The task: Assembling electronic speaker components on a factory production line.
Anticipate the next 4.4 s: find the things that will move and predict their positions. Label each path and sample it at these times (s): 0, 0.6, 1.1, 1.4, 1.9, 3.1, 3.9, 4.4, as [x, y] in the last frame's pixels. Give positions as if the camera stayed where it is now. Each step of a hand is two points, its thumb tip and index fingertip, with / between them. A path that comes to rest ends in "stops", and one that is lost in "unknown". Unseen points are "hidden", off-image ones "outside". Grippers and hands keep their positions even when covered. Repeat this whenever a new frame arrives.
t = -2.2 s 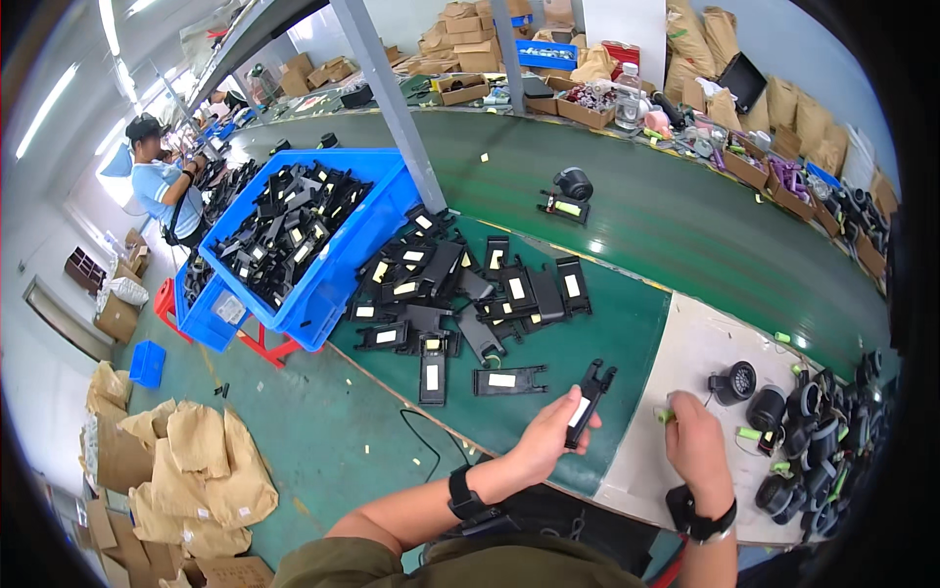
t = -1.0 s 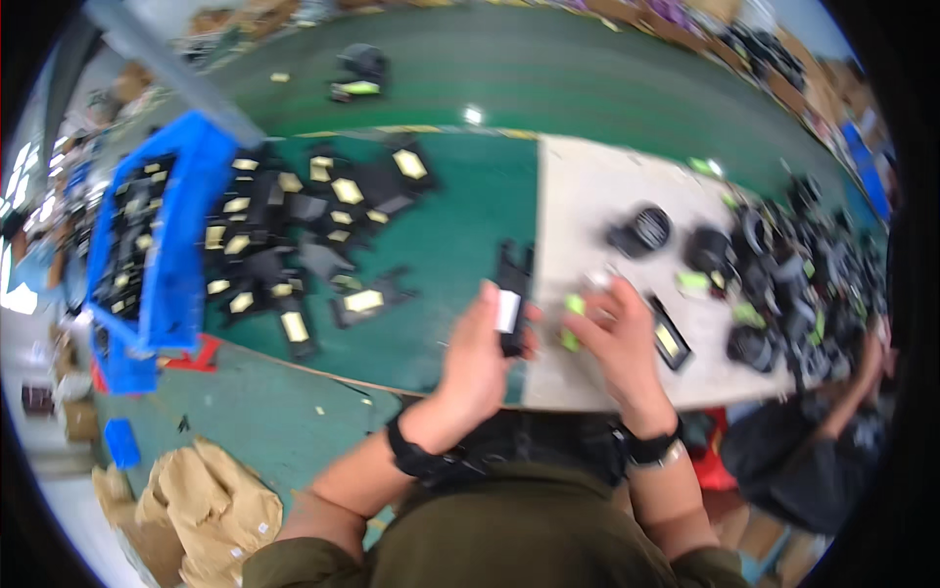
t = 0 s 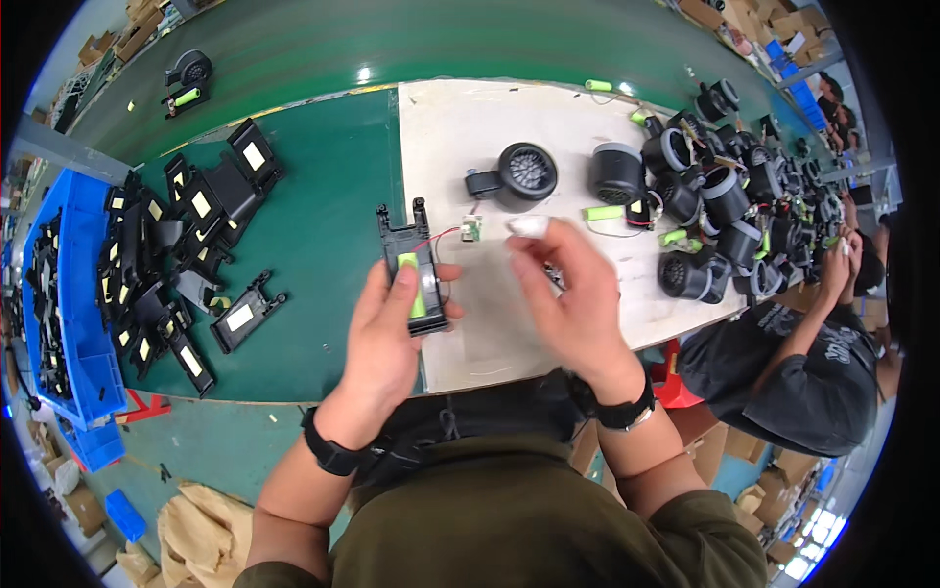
black plastic housing with adhesive strip: [411, 268] [377, 309] [422, 328] [404, 267] [436, 266] [452, 271] [443, 276] [449, 280]
round black speaker unit with wired green battery: [521, 175] [502, 241] [487, 285] [467, 290] [479, 286] hidden hidden hidden
left hand: [408, 268]/[433, 261] [426, 307]/[413, 266] [459, 259]/[483, 272] [447, 258]/[453, 260] [467, 286]/[460, 260] [486, 309]/[480, 274] [469, 307]/[466, 274] [475, 311]/[477, 286]
right hand: [510, 272]/[513, 246] [495, 308]/[499, 294] [525, 262]/[526, 251] [505, 269]/[504, 254] [495, 260]/[496, 246] [498, 269]/[517, 257] [488, 279]/[497, 272] [491, 282]/[497, 268]

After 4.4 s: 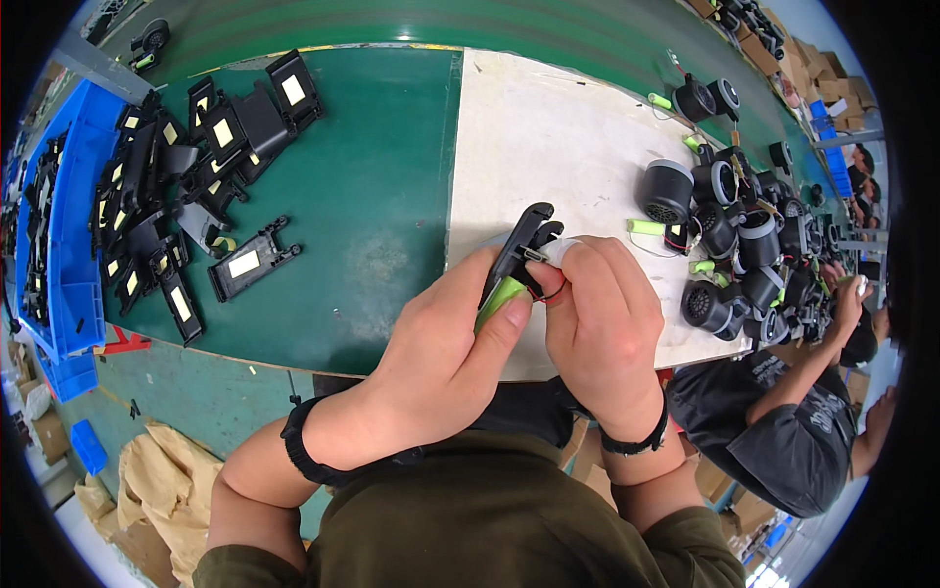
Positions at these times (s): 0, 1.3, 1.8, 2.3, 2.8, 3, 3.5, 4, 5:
black plastic housing with adhesive strip: [515, 262] [527, 244] outside outside stops
black plastic housing with adhesive strip: [294, 90] [294, 90] [295, 80] [296, 71] [526, 324] [500, 315] [480, 244] [512, 226] [410, 226]
round black speaker unit with wired green battery: hidden hidden hidden hidden [648, 166] [648, 166] [648, 166] [648, 166] [513, 129]
left hand: [526, 300]/[525, 274] [521, 303]/[514, 248] outside [315, 88]/[309, 53] [449, 245]/[447, 217] [437, 275]/[429, 252] [438, 228]/[514, 258] [464, 240]/[513, 247] [373, 214]/[417, 224]
right hand: [541, 272]/[555, 258] [547, 269]/[558, 258] [596, 257]/[622, 247] [551, 315]/[565, 293] [496, 299]/[510, 250] [548, 282]/[553, 230] [588, 262]/[614, 237] [513, 294]/[515, 254] [526, 154]/[536, 109]

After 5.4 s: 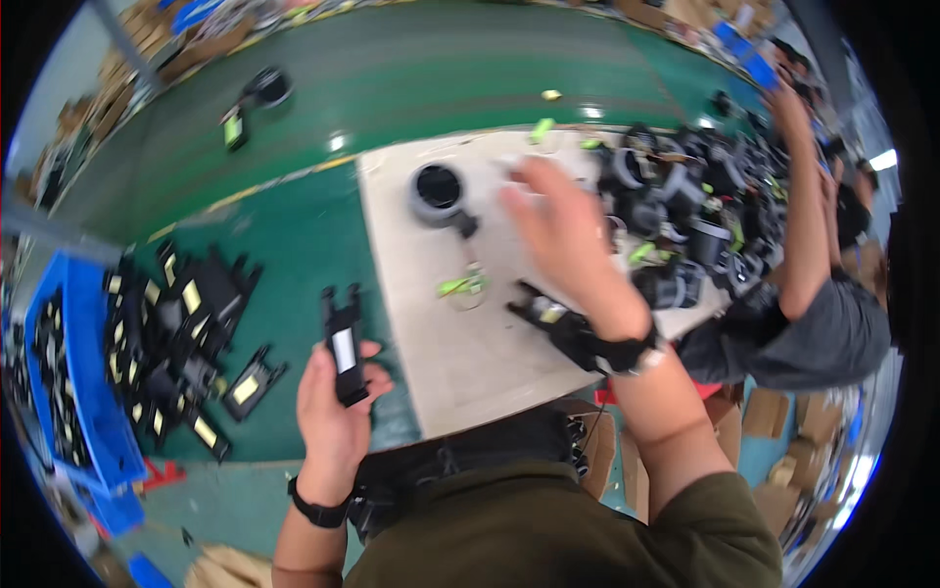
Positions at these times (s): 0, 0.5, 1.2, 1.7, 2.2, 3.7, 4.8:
black plastic housing with adhesive strip: [344, 347] [343, 352] [384, 334] [384, 346] [374, 351] [387, 358] [393, 347]
round black speaker unit with wired green battery: [438, 194] [438, 194] [438, 194] [419, 208] [415, 220] [434, 289] hidden
left hand: [310, 350]/[348, 343] [316, 350]/[363, 342] [358, 331]/[395, 312] [372, 341]/[403, 317] [388, 348]/[403, 328] [429, 374]/[430, 364] [428, 368]/[422, 344]
right hand: [502, 197]/[507, 187] [469, 298]/[471, 283] [469, 322]/[478, 307] [425, 350]/[426, 350] [457, 321]/[453, 302] [448, 343]/[444, 331] [443, 338]/[438, 323]

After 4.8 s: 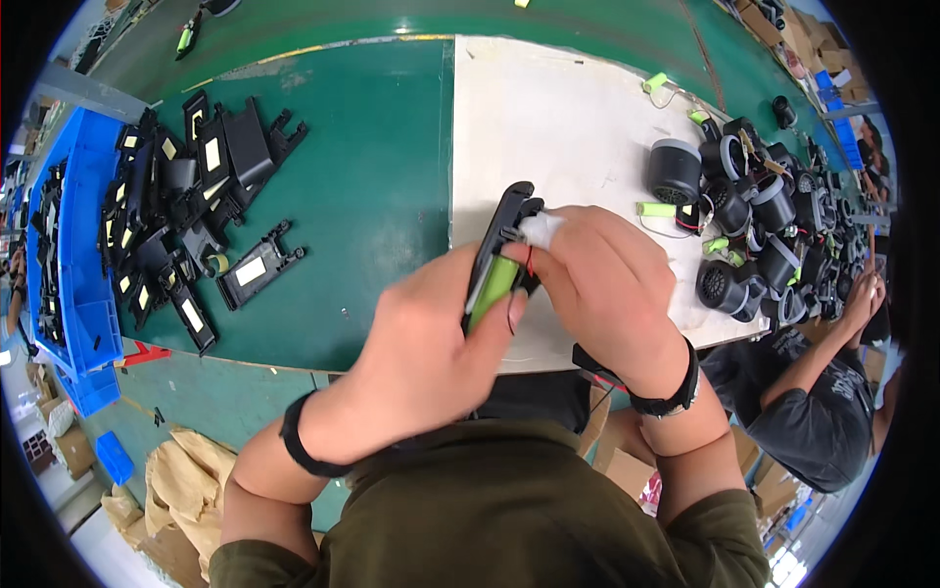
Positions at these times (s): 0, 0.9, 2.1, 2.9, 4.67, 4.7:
black plastic housing with adhesive strip: [496, 257] outside stops
black plastic housing with adhesive strip: [257, 268] [278, 248] [449, 258] [426, 261] [474, 256] [472, 254]
round black speaker unit with wired green battery: [673, 171] [673, 171] [673, 171] [673, 171] [586, 175] [587, 172]
left hand: [505, 296]/[502, 265] [306, 263]/[294, 213] [400, 179]/[467, 198] [378, 194]/[439, 206] [471, 207]/[502, 202] [470, 207]/[501, 200]
right hand: [534, 265]/[544, 244] [518, 291]/[533, 276] [499, 278]/[508, 243] [704, 126]/[708, 119] [556, 249]/[549, 227] [564, 248]/[557, 227]

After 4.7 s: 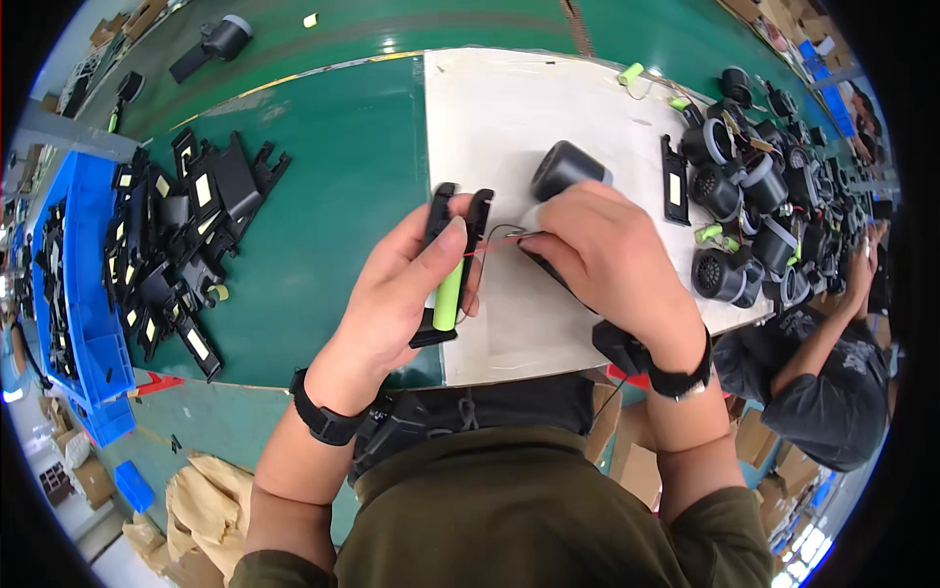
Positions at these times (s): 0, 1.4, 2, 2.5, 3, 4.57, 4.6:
black plastic housing with adhesive strip: [448, 268] [487, 259] [479, 263] [476, 260] [474, 256] [480, 266] [479, 266]
round black speaker unit with wired green battery: [570, 172] [531, 215] [529, 216] [526, 219] [514, 218] [518, 234] [517, 234]
left hand: [444, 221]/[481, 210] [517, 300]/[526, 253] [512, 302]/[528, 285] [507, 296]/[520, 279] [512, 298]/[529, 275] [494, 317]/[513, 248] [494, 318]/[514, 248]
right hand: [549, 252]/[539, 232] [526, 267]/[543, 249] [525, 276]/[537, 258] [521, 285]/[538, 263] [523, 275]/[535, 259] unknown

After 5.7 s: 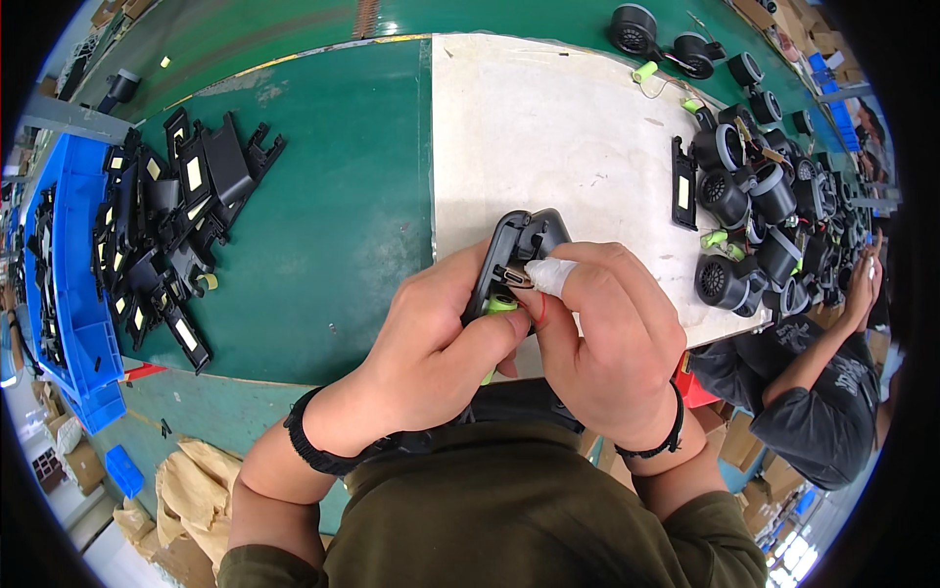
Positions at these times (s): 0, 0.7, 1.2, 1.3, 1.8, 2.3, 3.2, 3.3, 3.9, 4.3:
black plastic housing with adhesive strip: [502, 268] [509, 271] [431, 173] [396, 40] outside stops
round black speaker unit with wired green battery: [543, 235] [542, 236] [511, 165] [445, 90] outside stops
black plastic housing with adhesive strip: hidden hidden hidden hidden hidden [251, 198] [292, 128] [387, 180] [474, 199] [432, 175]
plain black plastic housing: hidden hidden hidden hidden hidden hidden [347, 135] [433, 146] stops
left hand: [509, 321]/[533, 271] [508, 321]/[514, 261] [458, 157]/[472, 152] [410, 25]/[430, 36] [243, 153]/[221, 115] [273, 228]/[258, 182] [278, 141]/[265, 90] [353, 159]/[374, 104] [463, 210]/[470, 131] [406, 170]/[422, 129]
right hand: [535, 285]/[549, 277] [545, 304]/[556, 274] [543, 247]/[562, 223] [557, 249]/[578, 231] [579, 284]/[596, 275] [529, 320]/[542, 308] [538, 302]/[552, 292] [528, 278]/[542, 264] [494, 267]/[479, 227] outside

